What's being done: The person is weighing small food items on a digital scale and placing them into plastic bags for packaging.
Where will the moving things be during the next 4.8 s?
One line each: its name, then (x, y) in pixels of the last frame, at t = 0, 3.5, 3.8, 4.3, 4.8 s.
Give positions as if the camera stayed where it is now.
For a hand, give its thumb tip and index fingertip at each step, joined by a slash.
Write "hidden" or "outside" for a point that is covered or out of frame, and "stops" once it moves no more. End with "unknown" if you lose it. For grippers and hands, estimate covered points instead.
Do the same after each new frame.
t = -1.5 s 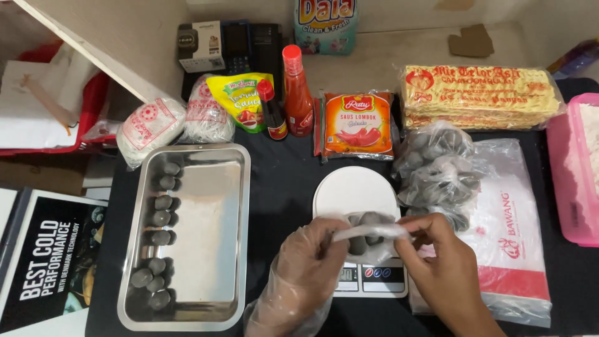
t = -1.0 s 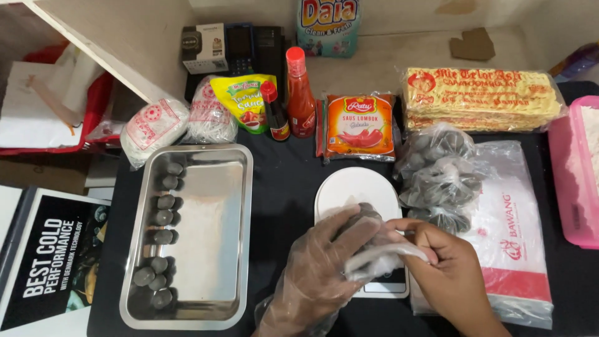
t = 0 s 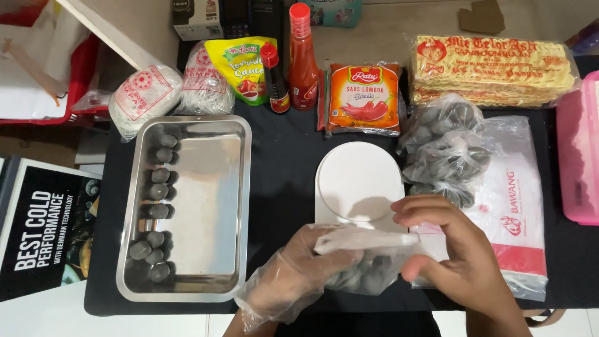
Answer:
clear plastic bag of grey meatballs: (365, 260) (386, 292) (382, 309) (391, 303) (394, 210)
left hand: (362, 254)/(375, 239) (365, 329)/(375, 321) (361, 319)/(359, 311) (384, 295)/(391, 283) (390, 206)/(383, 205)
right hand: (408, 262)/(401, 227) (444, 329)/(424, 311) (453, 327)/outside (502, 333)/(463, 331) (423, 235)/(413, 211)

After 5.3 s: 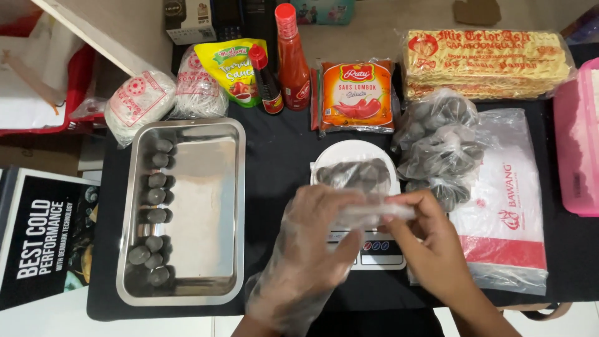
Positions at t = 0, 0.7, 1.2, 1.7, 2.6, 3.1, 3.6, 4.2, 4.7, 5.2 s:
clear plastic bag of grey meatballs: (359, 189) (359, 198) (357, 199) (358, 204) (355, 188) (355, 190) (355, 186) (355, 189) stops
left hand: (358, 229)/(361, 203) (348, 251)/(340, 244) (349, 254)/(335, 247) (332, 231)/(333, 204) (337, 231)/(342, 214) (336, 239)/(329, 233) (329, 239)/(340, 226) (327, 238)/(319, 246) (347, 270)/(342, 262) (321, 239)/(321, 242)
right hand: (389, 218)/(390, 206) (397, 233)/(410, 241) (387, 235)/(408, 259) (384, 240)/(401, 253) (385, 246)/(382, 240) (382, 241)/(392, 244) (387, 237)/(392, 240) (382, 241)/(384, 236) (396, 243)/(398, 259) (373, 261)/(381, 258)

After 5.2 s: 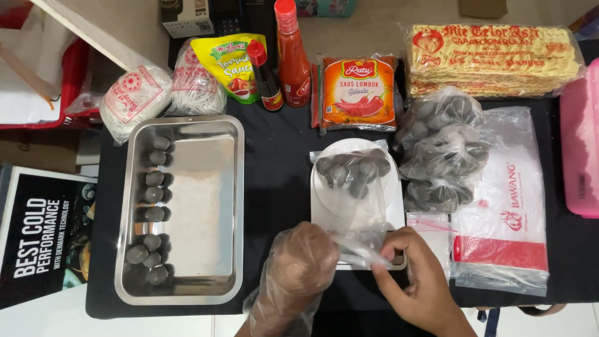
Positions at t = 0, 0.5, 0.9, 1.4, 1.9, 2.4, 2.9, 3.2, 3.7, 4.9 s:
clear plastic bag of grey meatballs: (356, 189) (357, 192) (356, 193) (359, 193) (370, 196) (374, 186) (364, 187) (361, 186) stops
left hand: (323, 239)/(323, 242) (338, 262)/(334, 254) (336, 252)/(318, 245) (349, 271)/(328, 260) (357, 189)/(378, 169) (340, 200)/(358, 161) (357, 259)/(347, 256) (345, 256)/(334, 263) (334, 248)/(330, 252) (323, 262)/(310, 278)
right hand: (376, 260)/(384, 258) (394, 249)/(402, 255) (383, 252)/(399, 265) (390, 247)/(395, 229) (406, 248)/(403, 229) (412, 262)/(426, 231) (408, 261)/(414, 229) (394, 263)/(411, 231) (394, 248)/(405, 261) (379, 263)/(391, 266)

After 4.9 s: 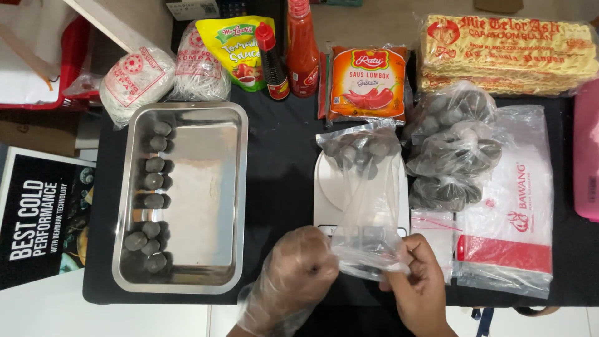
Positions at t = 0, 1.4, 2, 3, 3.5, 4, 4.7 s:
clear plastic bag of grey meatballs: (365, 182) (365, 180) (367, 184) (369, 187) (371, 192) (370, 194) (383, 211)
left hand: (326, 254)/(314, 270) (331, 263)/(343, 247) (321, 228)/(347, 268) (375, 320)/(348, 252) (345, 270)/(325, 294) (341, 303)/(348, 291) (360, 163)/(374, 130)
right hand: (382, 257)/(395, 261) (401, 256)/(407, 258) (402, 271)/(414, 256) (407, 273)/(413, 286) (418, 278)/(435, 293) (409, 288)/(433, 313) (430, 312)/(433, 295)

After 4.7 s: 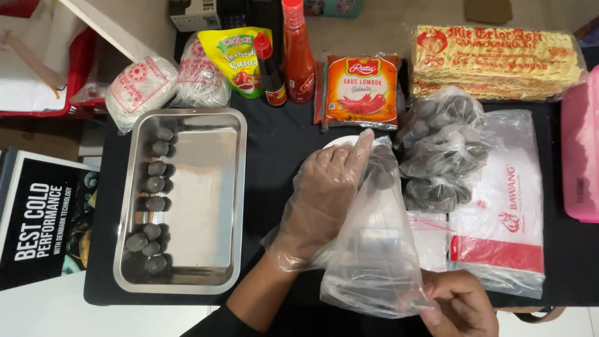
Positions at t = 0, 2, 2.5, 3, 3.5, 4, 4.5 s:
clear plastic bag of grey meatballs: (376, 212) (359, 203) (362, 210) (366, 218) (352, 220) (362, 213) (357, 217)
left hand: (354, 165)/(367, 134) (326, 314)/(347, 279) (336, 230)/(318, 182) (342, 187)/(356, 180) (334, 204)/(351, 214) (372, 282)/(360, 225) (369, 271)/(367, 229)
right hand: (423, 309)/(426, 293) (435, 323)/(427, 309) unknown

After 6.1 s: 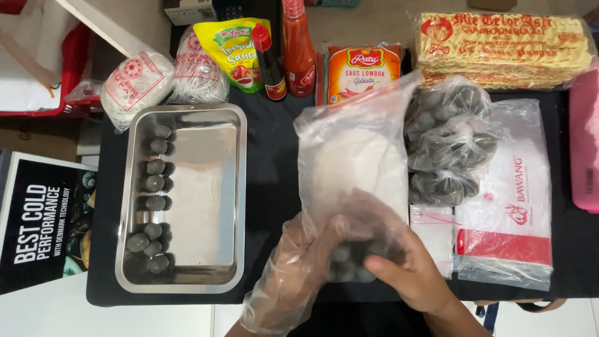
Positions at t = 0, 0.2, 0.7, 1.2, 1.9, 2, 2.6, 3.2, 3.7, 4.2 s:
clear plastic bag of grey meatballs: (356, 206) (366, 208) (378, 196) (383, 203) (362, 240) (365, 245) (364, 219) (359, 228) (379, 216) (371, 217)
left hand: (347, 219)/(365, 226) (348, 235)/(329, 200) (376, 257)/(380, 264) (370, 271)/(368, 263) (324, 249)/(325, 216) (323, 237)/(339, 220) (356, 244)/(342, 242) (340, 251)/(332, 233) (360, 257)/(351, 258) (358, 244)/(355, 238)
right hand: (372, 256)/(363, 194) (368, 229)/(351, 221) (386, 202)/(367, 178) (406, 211)/(360, 178) (371, 212)/(353, 209) (379, 211)/(356, 212) (387, 186)/(362, 178) (383, 205)/(360, 191) (382, 189)/(363, 187) (368, 187)/(345, 187)

